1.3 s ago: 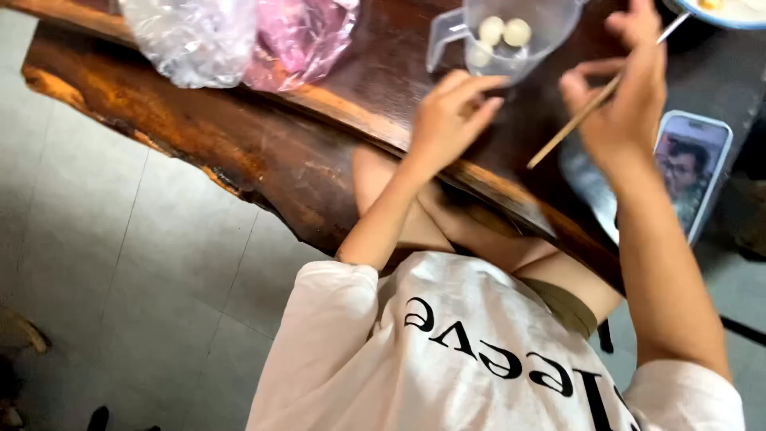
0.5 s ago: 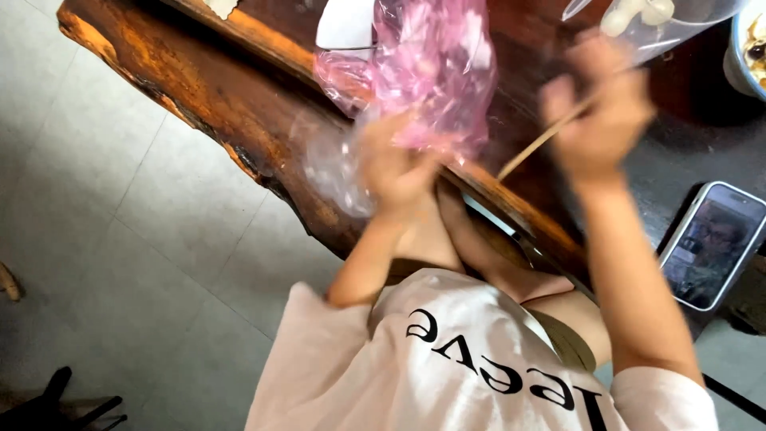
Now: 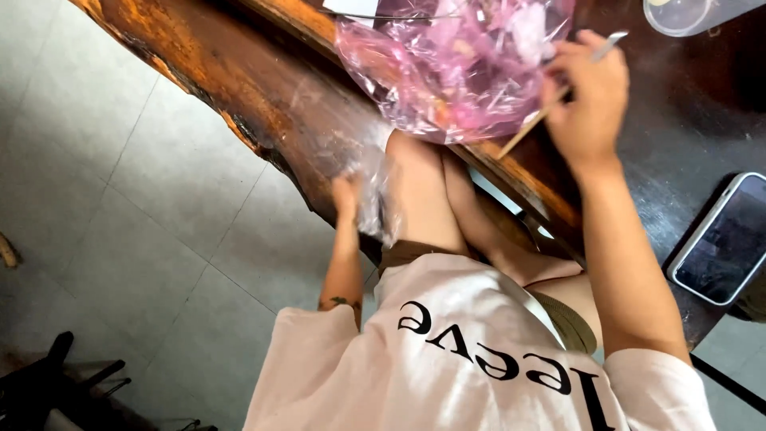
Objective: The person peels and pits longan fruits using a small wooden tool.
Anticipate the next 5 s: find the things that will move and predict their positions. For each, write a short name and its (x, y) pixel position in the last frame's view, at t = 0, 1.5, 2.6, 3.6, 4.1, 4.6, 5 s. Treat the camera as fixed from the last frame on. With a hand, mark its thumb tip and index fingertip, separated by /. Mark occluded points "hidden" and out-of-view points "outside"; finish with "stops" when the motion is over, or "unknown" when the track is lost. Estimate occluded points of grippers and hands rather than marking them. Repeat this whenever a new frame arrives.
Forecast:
wooden-handled metal-tipped tool: (557, 101) (573, 104) (579, 73) (566, 136) (630, 112) (623, 202) (587, 199)
pink plastic bag: (457, 66) (511, 61) (493, 52) (491, 49) (528, 73) (570, 89) (570, 89)
white paper sheet: (351, 7) (351, 7) (377, 18) hidden hidden (586, 53) (586, 53)
longan fruit: hidden hidden hidden hidden hidden (512, 138) (530, 140)
left hand: (363, 172)/(356, 176) (513, 50)/outside (360, 27)/outside outside/(468, 9) (528, 64)/(562, 27) (519, 156)/(524, 88) (509, 133)/(527, 115)
right hand: (555, 82)/(555, 74) (554, 85)/(576, 83) (586, 56)/(585, 43) (556, 116)/(554, 115) (660, 99)/(654, 86) (620, 153)/(627, 132) (574, 155)/(580, 138)

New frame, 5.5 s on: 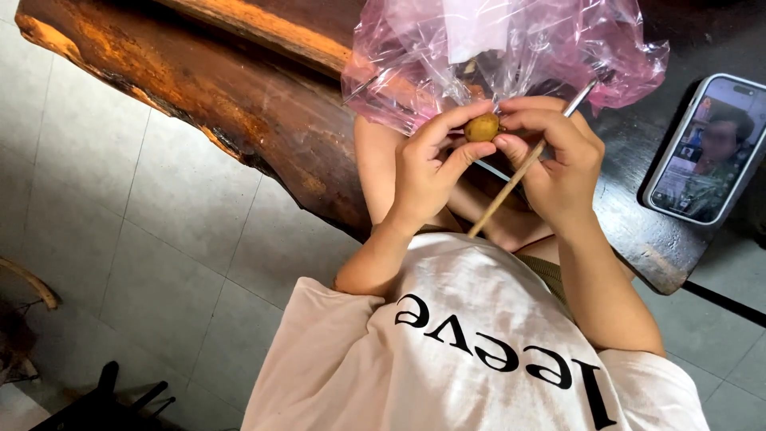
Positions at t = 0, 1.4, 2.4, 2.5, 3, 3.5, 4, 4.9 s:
wooden-handled metal-tipped tool: (531, 159) (631, 165) (571, 225) (570, 226) (560, 238) (551, 237) (540, 232) (559, 227)
longan fruit: (482, 128) (454, 116) (478, 141) (479, 145) (485, 160) stops
left hand: (485, 146)/(480, 102) (459, 139)/(445, 96) (481, 163)/(469, 118) (483, 168)/(473, 122) (485, 180)/(483, 134) (490, 184)/(490, 140) (488, 178)/(484, 136) (489, 182)/(482, 146)
right hand: (499, 131)/(512, 120) (602, 98)/(560, 69) (514, 165)/(541, 168) (510, 168)/(539, 175) (505, 173)/(541, 196) (502, 175)/(536, 202) (498, 169)/(529, 196) (508, 165)/(542, 187)

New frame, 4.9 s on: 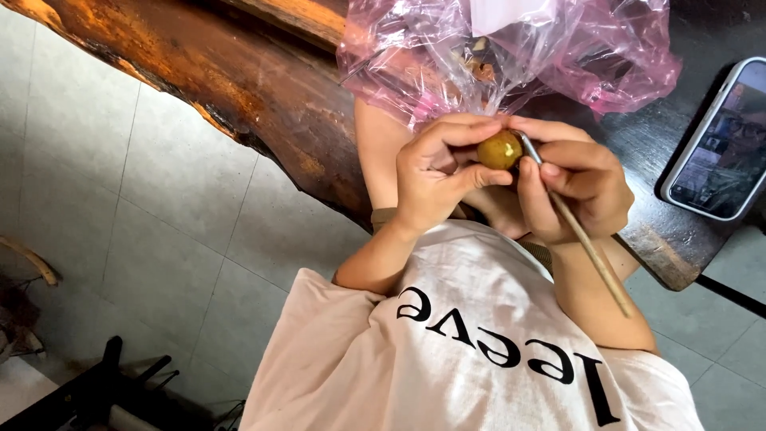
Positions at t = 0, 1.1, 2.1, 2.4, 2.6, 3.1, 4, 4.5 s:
wooden-handled metal-tipped tool: (574, 224) (561, 165) (553, 162) (553, 162) (548, 170) (553, 171) (532, 159) (575, 138)
longan fruit: (499, 150) (470, 113) (459, 99) (464, 100) (467, 101) (467, 98) (469, 93) (473, 90)
left hand: (499, 172)/(493, 133) (477, 140)/(472, 96) (470, 118)/(455, 83) (473, 117)/(463, 83) (472, 116)/(466, 85) (473, 112)/(469, 79) (475, 107)/(475, 72) (473, 112)/(473, 64)
right hand: (522, 156)/(557, 181) (497, 91)/(497, 88) (487, 101)/(488, 86) (492, 101)/(494, 85) (487, 100)/(497, 93) (483, 99)/(504, 100) (488, 88)/(496, 84) (509, 82)/(509, 75)

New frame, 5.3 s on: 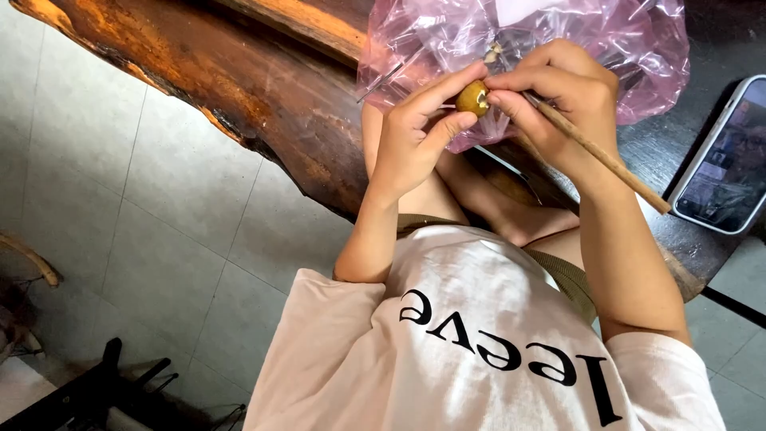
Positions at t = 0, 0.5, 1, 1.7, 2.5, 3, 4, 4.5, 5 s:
wooden-handled metal-tipped tool: (590, 145) (556, 166) (604, 126) (596, 162) (596, 170) (552, 189) (552, 169) (550, 154) (548, 149)
longan fruit: (473, 99) (474, 101) (461, 99) (466, 98) (470, 104) (477, 98) (461, 85) (469, 88) (471, 92)
left hand: (473, 118)/(474, 70) (475, 118)/(477, 73) (473, 116)/(458, 90) (478, 115)/(459, 83) (478, 115)/(471, 92) (475, 107)/(475, 84) (476, 99)/(453, 76) (469, 92)/(459, 83) (475, 106)/(464, 81)
right hand: (496, 96)/(501, 85) (497, 90)/(502, 84) (524, 59)/(526, 62) (513, 119)/(544, 113) (498, 129)/(523, 134) (492, 113)/(516, 135) (498, 105)/(523, 126) (490, 92)/(495, 96) (502, 88)/(511, 94)

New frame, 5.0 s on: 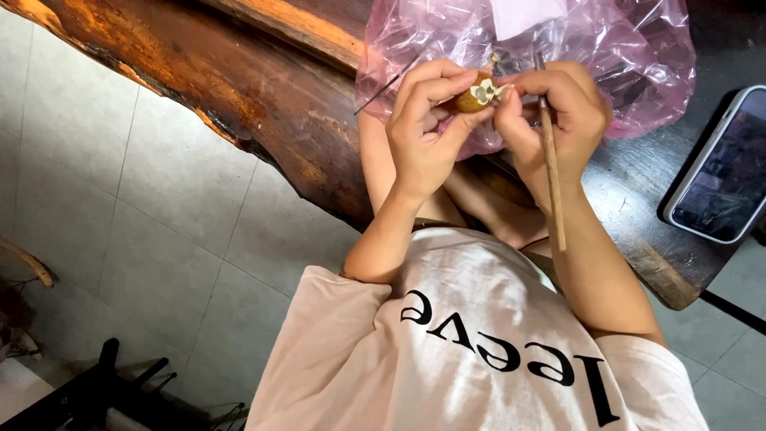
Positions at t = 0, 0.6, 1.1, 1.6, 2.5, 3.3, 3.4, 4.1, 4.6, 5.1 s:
wooden-handled metal-tipped tool: (551, 152) (564, 158) (554, 164) (557, 161) (553, 153) (551, 154) (553, 156) (565, 150) (546, 159) (566, 156)
left hand: (479, 108)/(469, 82) (479, 113)/(471, 69) (483, 114)/(477, 76) (481, 115)/(475, 73) (472, 103)/(470, 64) (470, 98)/(472, 60) (466, 96)/(472, 55) (466, 94)/(472, 56) (470, 95)/(477, 54) (463, 92)/(476, 64)
right hand: (506, 90)/(515, 96) (500, 98)/(506, 89) (503, 94)/(505, 92) (517, 94)/(517, 93) (503, 97)/(503, 88) (506, 92)/(510, 94) (508, 91)/(512, 93) (500, 91)/(502, 80) (500, 87)/(504, 90) (513, 88)/(515, 95)

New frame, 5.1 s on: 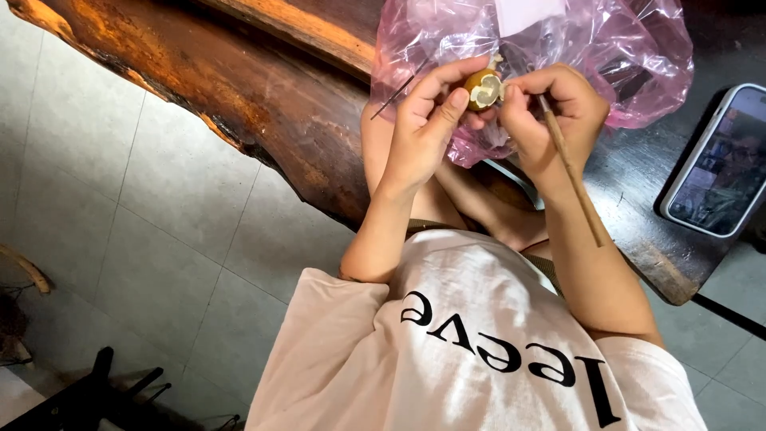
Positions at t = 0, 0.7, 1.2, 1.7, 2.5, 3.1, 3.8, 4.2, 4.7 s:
wooden-handled metal-tipped tool: (564, 156) (564, 159) (565, 163) (560, 165) (582, 161) (568, 168) (570, 166) (564, 161) (560, 139)
longan fruit: (483, 91) (483, 85) (490, 90) (489, 94) (487, 89) (488, 93) (484, 91) (488, 94) (471, 113)
left hand: (463, 94)/(476, 67) (483, 107)/(480, 61) (483, 110)/(483, 56) (474, 101)/(489, 74) (475, 103)/(480, 68) (473, 102)/(488, 69) (486, 117)/(474, 61) (487, 118)/(481, 68) (459, 119)/(481, 93)
right hand: (512, 89)/(514, 97) (504, 89)/(498, 78) (519, 89)/(518, 94) (515, 89)/(518, 93) (514, 90)/(517, 93) (517, 93)/(515, 101) (510, 94)/(508, 91) (506, 102)/(509, 98) (523, 74)/(528, 71)

